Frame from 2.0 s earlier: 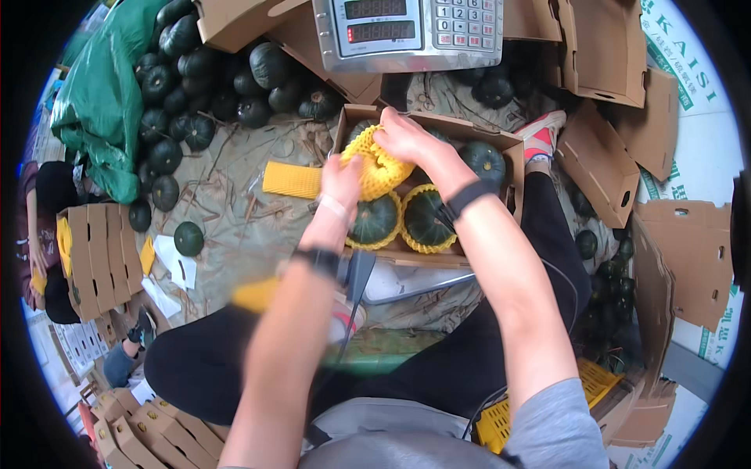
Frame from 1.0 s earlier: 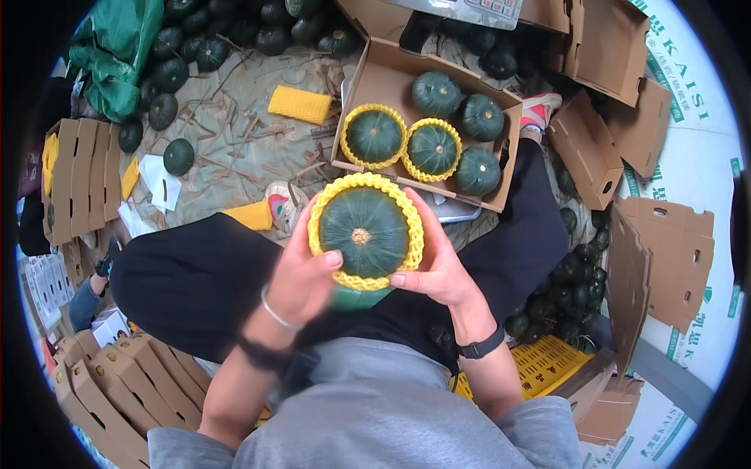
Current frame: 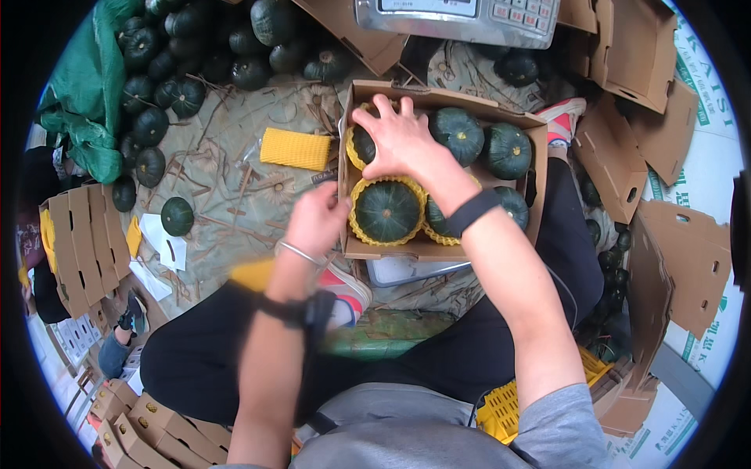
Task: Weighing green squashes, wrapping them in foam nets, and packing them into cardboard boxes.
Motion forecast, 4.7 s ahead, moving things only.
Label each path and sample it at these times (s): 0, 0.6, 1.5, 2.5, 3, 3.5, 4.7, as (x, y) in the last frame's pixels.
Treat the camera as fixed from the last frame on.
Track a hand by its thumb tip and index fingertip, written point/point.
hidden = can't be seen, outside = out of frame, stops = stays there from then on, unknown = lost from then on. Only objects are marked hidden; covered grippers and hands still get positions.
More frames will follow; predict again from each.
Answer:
dark green squash: (455, 135) (455, 135) (455, 135) (426, 290) (410, 337) (418, 269) (453, 149)
yellow foam net: (364, 138) (384, 141) stops
yellow foam net: (295, 148) (302, 215) (401, 332) (428, 274) (412, 339) (403, 261) (453, 150)
left hand: (334, 186)/(335, 174) (285, 217)/(304, 188) (389, 316)/(400, 252) (382, 223)/(426, 223) (395, 358)/(381, 282) (419, 302)/(355, 212) (471, 326)/(470, 301)
right hand: (372, 167)/(360, 110) (378, 249)/(418, 189) (432, 341)/(429, 314) (477, 226)/(469, 238) (440, 368)/(437, 274) (406, 286)/(414, 220) (471, 140)/(480, 126)

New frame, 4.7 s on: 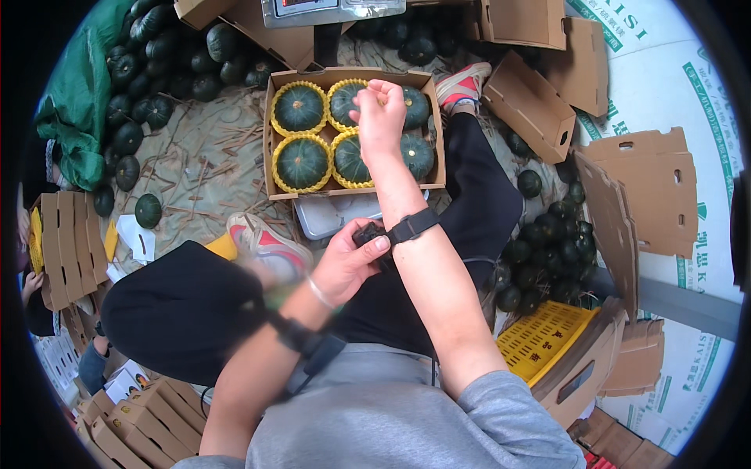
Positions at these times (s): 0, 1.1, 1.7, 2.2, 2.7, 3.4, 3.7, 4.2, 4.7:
dark green squash: (415, 157) (415, 157) (415, 157) (415, 157) (415, 157) (415, 157) (415, 157) (377, 195) (348, 240)
yellow foam net: (221, 246) (226, 245) (287, 257) (342, 256) (374, 308) (360, 248) (416, 197) (379, 191) (358, 241)
left hand: (384, 233)/(387, 221) (216, 237)/(215, 233) (306, 225)/(297, 197) (327, 240)/(333, 237) (354, 260)/(348, 208) (323, 226)/(346, 194) (384, 202)/(386, 197) (327, 163)/(352, 160) (327, 238)/(344, 215)
right hand: (359, 88)/(366, 79) (377, 190)/(378, 186) (323, 211)/(318, 187) (375, 235)/(373, 219) (372, 281)/(346, 239) (385, 257)/(379, 235) (436, 160)/(429, 162) (406, 191)/(419, 186) (380, 229)/(384, 182)

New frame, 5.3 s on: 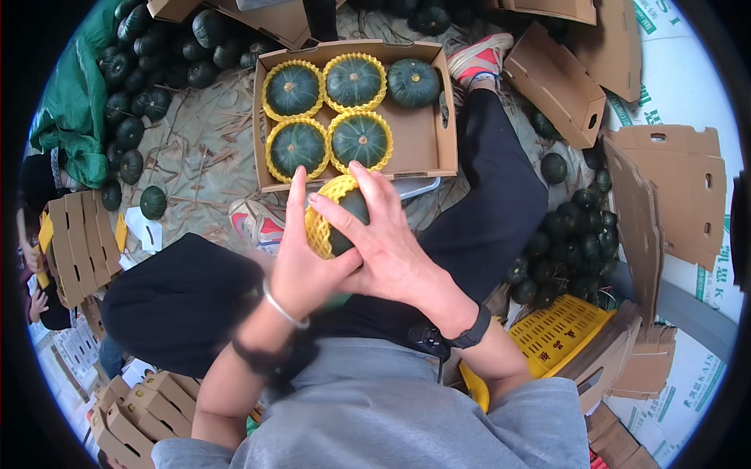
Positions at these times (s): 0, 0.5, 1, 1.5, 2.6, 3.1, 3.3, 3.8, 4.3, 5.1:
dark green squash: (344, 219) (406, 130) (406, 143) stops
dark green squash: (413, 83) (413, 83) (413, 83) (413, 83) (413, 83) (413, 83) (413, 83) (413, 83) (393, 107) (315, 243)
yellow foam net: (331, 215) (399, 129) (405, 143) stops
yellow foam net: hidden hidden hidden (245, 306) (321, 281) (343, 263) (351, 233) (376, 224) (388, 134) (329, 236)
left hand: (364, 242)/(306, 162) (386, 163)/(378, 119) (97, 340)/(94, 325) (247, 327)/(242, 325) (316, 285)/(308, 268) (285, 230)/(309, 220) (323, 244)/(306, 195) (338, 204)/(357, 185) (346, 116)/(353, 111) (304, 265)/(292, 204)
right hand: (340, 268)/(327, 194) (400, 160)/(392, 124) (428, 156)/(423, 136) (421, 164)/(414, 144) (334, 272)/(332, 267) (350, 263)/(335, 228) (345, 237)/(346, 217) (419, 192)/(400, 175) (415, 92)/(430, 86) (336, 256)/(346, 192)

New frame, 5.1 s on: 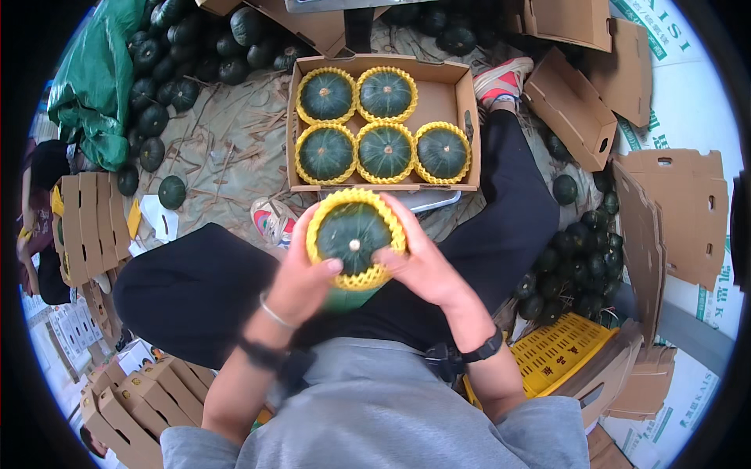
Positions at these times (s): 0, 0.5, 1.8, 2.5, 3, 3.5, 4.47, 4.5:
dark green squash: (325, 96) (325, 96) (319, 95) (43, 317) (105, 265) (149, 261) (140, 262) (140, 262)
dark green squash: (385, 94) (385, 94) (376, 101) (33, 251) (121, 258) (173, 253) (157, 259) (157, 259)
dark green squash: (441, 152) (441, 152) (434, 162) (70, 371) (147, 348) (188, 322) (143, 290) (143, 290)
dark green squash: (354, 238) (359, 226) (435, 100) hidden (130, 342) (164, 323) stops
yellow foam net: (325, 96) (325, 96) (319, 95) (45, 317) (105, 265) (149, 261) (140, 262) (140, 262)
yellow foam net: (385, 94) (385, 94) (376, 101) (36, 252) (121, 258) (173, 253) (157, 259) (157, 259)
yellow foam net: (441, 152) (441, 152) (434, 161) (73, 373) (147, 348) (188, 322) (143, 290) (143, 290)
yellow foam net: (356, 238) (345, 224) (435, 101) hidden (132, 339) (166, 322) stops
open cardboard box: (383, 123) (383, 123) (378, 128) (71, 336) (130, 302) (170, 289) (151, 277) (151, 277)
open cardboard box: outside outside outside outside outside outside (232, 99) (250, 103)
dark green squash: hidden hidden hidden hidden (149, 156) (149, 156) (150, 180) (149, 182)
left hand: (342, 258)/(330, 201) (378, 262)/(317, 182) (303, 183)/(307, 174) (124, 394)/(115, 364) (161, 353)/(163, 337) (170, 301)/(162, 308) (132, 189)/(153, 161) (129, 195)/(152, 160)
right hand: (374, 252)/(384, 194) (352, 267)/(341, 195) (459, 131)/(455, 122) unknown

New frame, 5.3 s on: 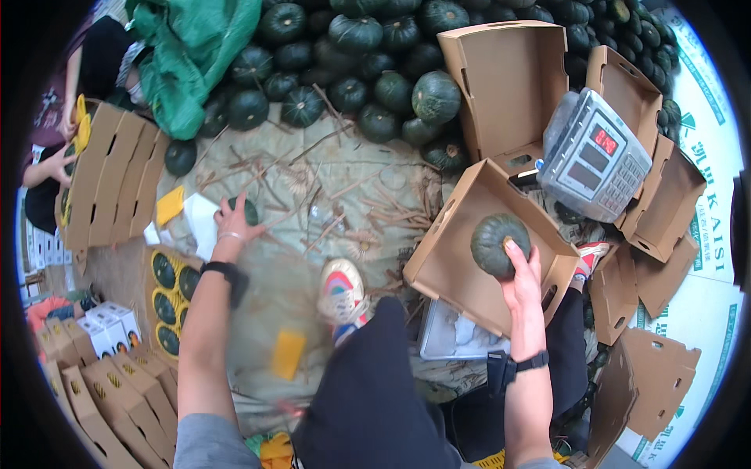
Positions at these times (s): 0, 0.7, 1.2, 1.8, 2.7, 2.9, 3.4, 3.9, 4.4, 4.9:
dark green squash: (500, 244) (473, 209) stops
dark green squash: (241, 212) (425, 275) (454, 274) (458, 265) stops
dark green squash: (378, 122) (378, 122) (395, 125) (506, 265) (514, 231) stops
large gray-green squash: (435, 96) (435, 96) (435, 96) (435, 96) (364, 207) (398, 229) (494, 279) stops
striped dark green squash: (302, 107) (302, 107) (302, 107) (302, 107) (302, 107) (302, 107) (302, 107) (302, 107) (319, 95) (422, 228)
left hand: (262, 226)/(242, 192) (403, 275)/(417, 227) (401, 142)/(382, 98) (439, 214)/(435, 168) (345, 180)/(372, 169) (368, 203)/(404, 187) (320, 188)/(325, 178) (310, 147)/(308, 131) (337, 108)/(308, 78) (267, 112)/(246, 84)
right hand: (512, 239)/(519, 230) (448, 281)/(437, 245) (448, 294)/(462, 278) (512, 271)/(523, 255) (488, 272)/(496, 249) (398, 280)/(435, 212) (528, 281)/(503, 254) (480, 299)/(509, 251) (499, 278)/(521, 249) (455, 235)/(433, 200)

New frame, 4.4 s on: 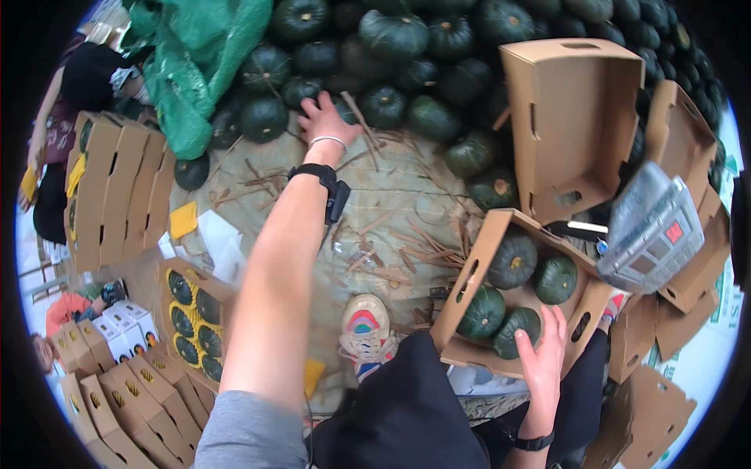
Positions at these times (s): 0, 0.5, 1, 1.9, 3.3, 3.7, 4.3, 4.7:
striped dark green squash: (338, 113) (450, 321) (560, 376) (554, 350) hidden hidden hidden hidden
dark green squash with yellow patch: (263, 118) (268, 119) (349, 240) (573, 292) stops
left hand: (360, 124)/(326, 88) (281, 127)/(256, 95) (316, 200)/(357, 193) (544, 277)/(568, 247) (285, 463)/(289, 462) (308, 439)/(311, 440) (325, 425)/(327, 425) (307, 413)/(308, 412)
right hand: (522, 332)/(548, 303) (482, 329)/(464, 264) (584, 383)/(581, 337) (554, 377)/(567, 358) (555, 463)/(565, 449) outside (348, 442)/(316, 405) (325, 449)/(303, 417)

